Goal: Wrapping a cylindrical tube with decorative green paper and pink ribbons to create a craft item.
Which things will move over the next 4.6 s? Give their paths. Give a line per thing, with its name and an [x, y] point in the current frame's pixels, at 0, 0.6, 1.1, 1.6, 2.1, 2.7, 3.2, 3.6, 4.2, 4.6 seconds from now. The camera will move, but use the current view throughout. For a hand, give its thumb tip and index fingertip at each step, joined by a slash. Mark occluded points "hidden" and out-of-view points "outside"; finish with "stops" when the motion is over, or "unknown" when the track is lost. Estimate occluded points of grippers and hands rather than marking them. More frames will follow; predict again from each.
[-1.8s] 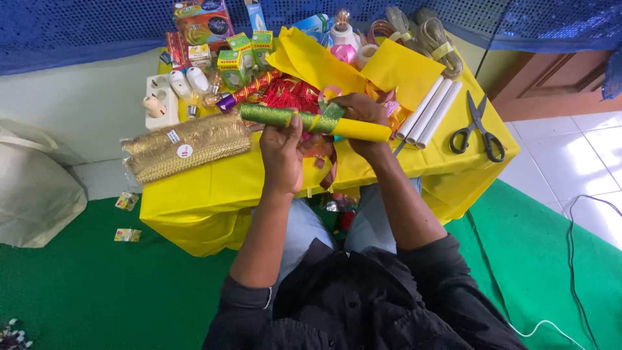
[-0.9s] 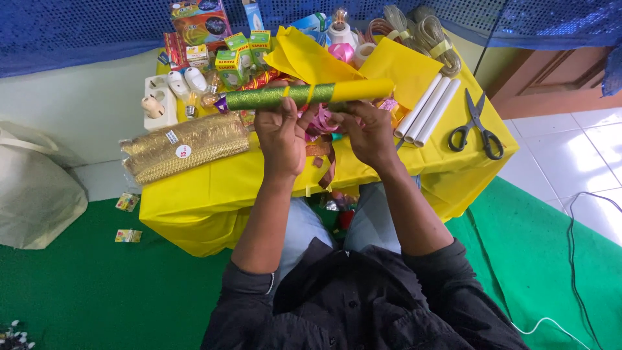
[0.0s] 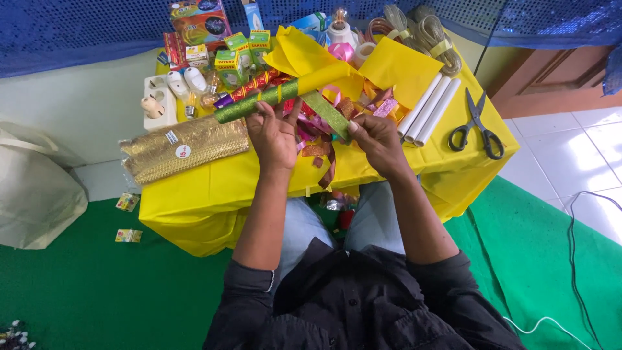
yellow paper-covered tube with green spiral: [283, 92] [254, 83] [246, 83] [281, 87] [253, 94] [312, 119] [306, 139] [315, 148] [313, 153] [315, 156]
green glitter ribbon: [325, 113] [314, 100] [313, 107] [290, 89] [302, 120] [336, 138] [333, 159] [330, 168] [343, 165] [353, 154]
left hand: [259, 105]/[259, 94] [228, 101]/[231, 93] [221, 106]/[223, 98] [241, 104]/[244, 85] [195, 123]/[193, 91] [279, 131]/[283, 119] [286, 145]/[286, 136] [291, 151]/[292, 144] [298, 153]/[294, 145] [299, 153]/[299, 146]
right hand: [353, 126]/[346, 135] [357, 119]/[354, 120] [368, 117]/[359, 120] [358, 120]/[350, 113] [367, 104]/[362, 87] [355, 133]/[351, 126] [345, 156]/[337, 148] [353, 169]/[338, 159] [357, 148]/[349, 145] [372, 143]/[364, 142]

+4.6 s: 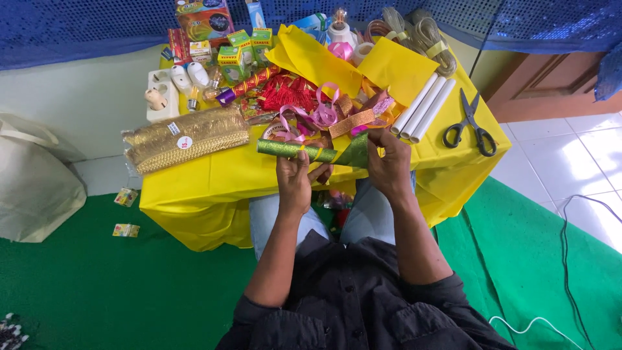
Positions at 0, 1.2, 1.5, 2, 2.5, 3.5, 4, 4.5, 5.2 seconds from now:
yellow paper-covered tube with green spiral: [316, 154] [314, 164] [312, 164] [303, 163] [300, 159] [306, 156] [308, 156] [300, 145] [292, 145]
green glitter ribbon: [353, 153] [359, 151] [360, 153] [328, 167] [328, 167] [334, 166] [338, 166] [325, 148] [337, 165]
left hand: [301, 151]/[301, 144] [343, 176]/[307, 144] [338, 177]/[307, 146] [325, 167]/[294, 144] [325, 164]/[296, 142] [312, 161]/[300, 145] [333, 165]/[318, 149] [321, 148]/[306, 138] [310, 148]/[297, 139]
right hand: [372, 141]/[364, 141] [366, 138]/[359, 140] [366, 137]/[360, 135] [374, 138]/[373, 125] [337, 174]/[332, 158] [342, 168]/[338, 156] [346, 164]/[342, 150] [348, 164]/[361, 121] [353, 171]/[344, 165]

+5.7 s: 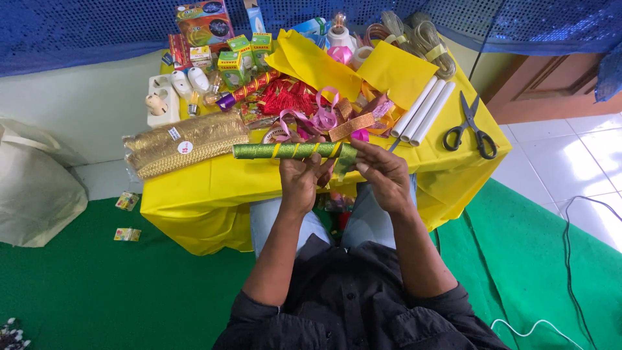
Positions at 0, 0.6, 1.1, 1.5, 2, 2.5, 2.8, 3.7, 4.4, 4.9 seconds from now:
green glitter ribbon: [345, 156] [349, 148] [341, 161] [341, 159] [331, 161] [331, 163] [338, 169] [336, 169] [332, 165] [341, 176]
left hand: [317, 154]/[303, 143] [316, 157]/[304, 148] [315, 156]/[301, 144] [318, 155]/[302, 142] [325, 162]/[307, 147] [325, 161]/[306, 148] [328, 165]/[311, 151] [326, 166]/[315, 152] [341, 172]/[325, 155] [338, 176]/[324, 148]
right hand: [361, 165]/[354, 141] [366, 156]/[376, 118] [356, 158]/[355, 135] [346, 161]/[345, 146] [345, 164]/[340, 157] [345, 169]/[342, 167] [350, 165]/[348, 164] [352, 169]/[348, 163] [349, 169]/[350, 160] [353, 166]/[351, 157]

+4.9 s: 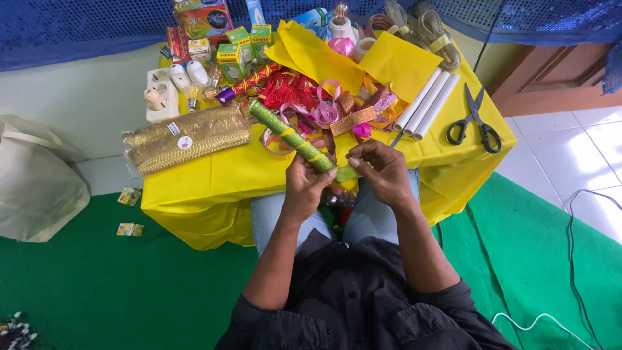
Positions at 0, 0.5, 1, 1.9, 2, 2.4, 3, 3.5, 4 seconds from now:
yellow paper-covered tube with green spiral: [293, 139] [288, 147] [292, 150] [287, 153] [283, 153] [278, 151] [278, 151] [279, 152] [285, 154]
green glitter ribbon: [341, 173] [330, 167] [335, 168] [331, 155] [329, 152] [323, 154] [333, 164] [335, 170] [332, 158]
left hand: [338, 172]/[323, 144] [322, 164]/[309, 143] [328, 167]/[314, 148] [323, 157]/[307, 146] [318, 153]/[304, 143] [306, 151]/[295, 145] [304, 149]/[295, 142] [305, 151]/[296, 144] [317, 152]/[306, 145]
right hand: [353, 162]/[351, 154] [360, 173]/[343, 159] [354, 165]/[343, 156] [343, 169]/[346, 137] [344, 170]/[350, 136] [358, 161]/[349, 144] [351, 173]/[343, 164] [349, 177]/[340, 165] [346, 168]/[342, 167]

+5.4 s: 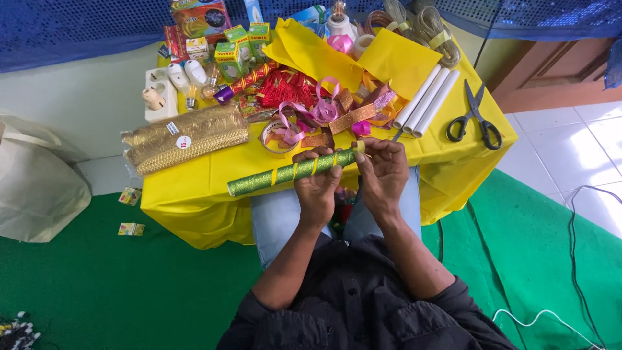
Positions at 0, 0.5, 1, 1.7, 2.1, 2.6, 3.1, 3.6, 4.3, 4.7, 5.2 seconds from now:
yellow paper-covered tube with green spiral: [294, 171] [283, 172] [274, 174] [276, 172] [273, 170] [278, 170] [283, 147] [284, 145] [282, 141] [285, 144] [287, 147]
green glitter ribbon: [344, 157] [335, 160] [329, 162] [329, 165] [326, 167] [331, 168] [329, 162] [330, 163] [323, 166] [315, 158] [316, 157]
left hand: [342, 166]/[317, 156] [340, 164]/[307, 157] [333, 161]/[302, 157] [338, 171]/[307, 162] [334, 171]/[304, 159] [336, 176]/[307, 154] [339, 166]/[314, 138] [328, 163]/[309, 132] [297, 148]/[301, 123] [241, 127]/[255, 107] [257, 129]/[260, 109]
right hand: [359, 154]/[374, 144] [349, 159]/[358, 150] [342, 167]/[343, 160] [343, 167]/[342, 158] [339, 171]/[338, 158] [346, 169]/[342, 159] [347, 167]/[345, 158] [344, 168]/[343, 154] [336, 180]/[336, 166] [339, 175]/[342, 164] [343, 174]/[345, 166]

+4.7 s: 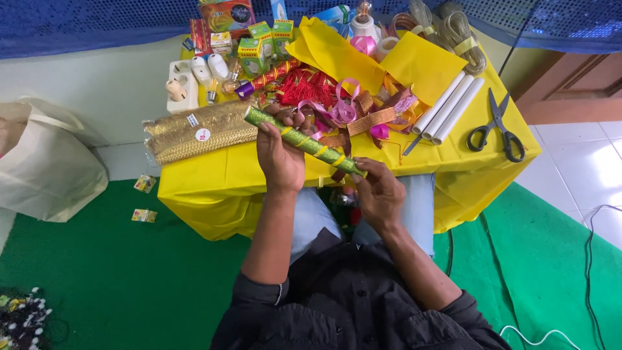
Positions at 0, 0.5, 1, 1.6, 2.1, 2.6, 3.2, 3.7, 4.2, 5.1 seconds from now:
yellow paper-covered tube with green spiral: [303, 142] [306, 145] [305, 146] [307, 147] [308, 148] [315, 149] [313, 153] [315, 155] [316, 153] [291, 136]
green glitter ribbon: [332, 157] [334, 157] [334, 158] [336, 158] [336, 160] [343, 162] [346, 165] [347, 165] [352, 162] [329, 157]
left hand: [262, 123]/[276, 104] [278, 125]/[282, 106] [274, 131]/[282, 109] [299, 137]/[282, 109] [283, 135]/[280, 110] [291, 140]/[287, 110] [329, 161]/[310, 127] [330, 165]/[310, 128] [333, 164]/[310, 131] [329, 156]/[319, 131]
right hand: [355, 176]/[359, 166] [360, 175]/[362, 167] [361, 175]/[364, 167] [360, 174]/[363, 169] [356, 176]/[362, 163] [362, 177]/[365, 162] [364, 175]/[365, 161] [365, 175]/[367, 162] [365, 171]/[372, 151] [359, 170]/[356, 157]

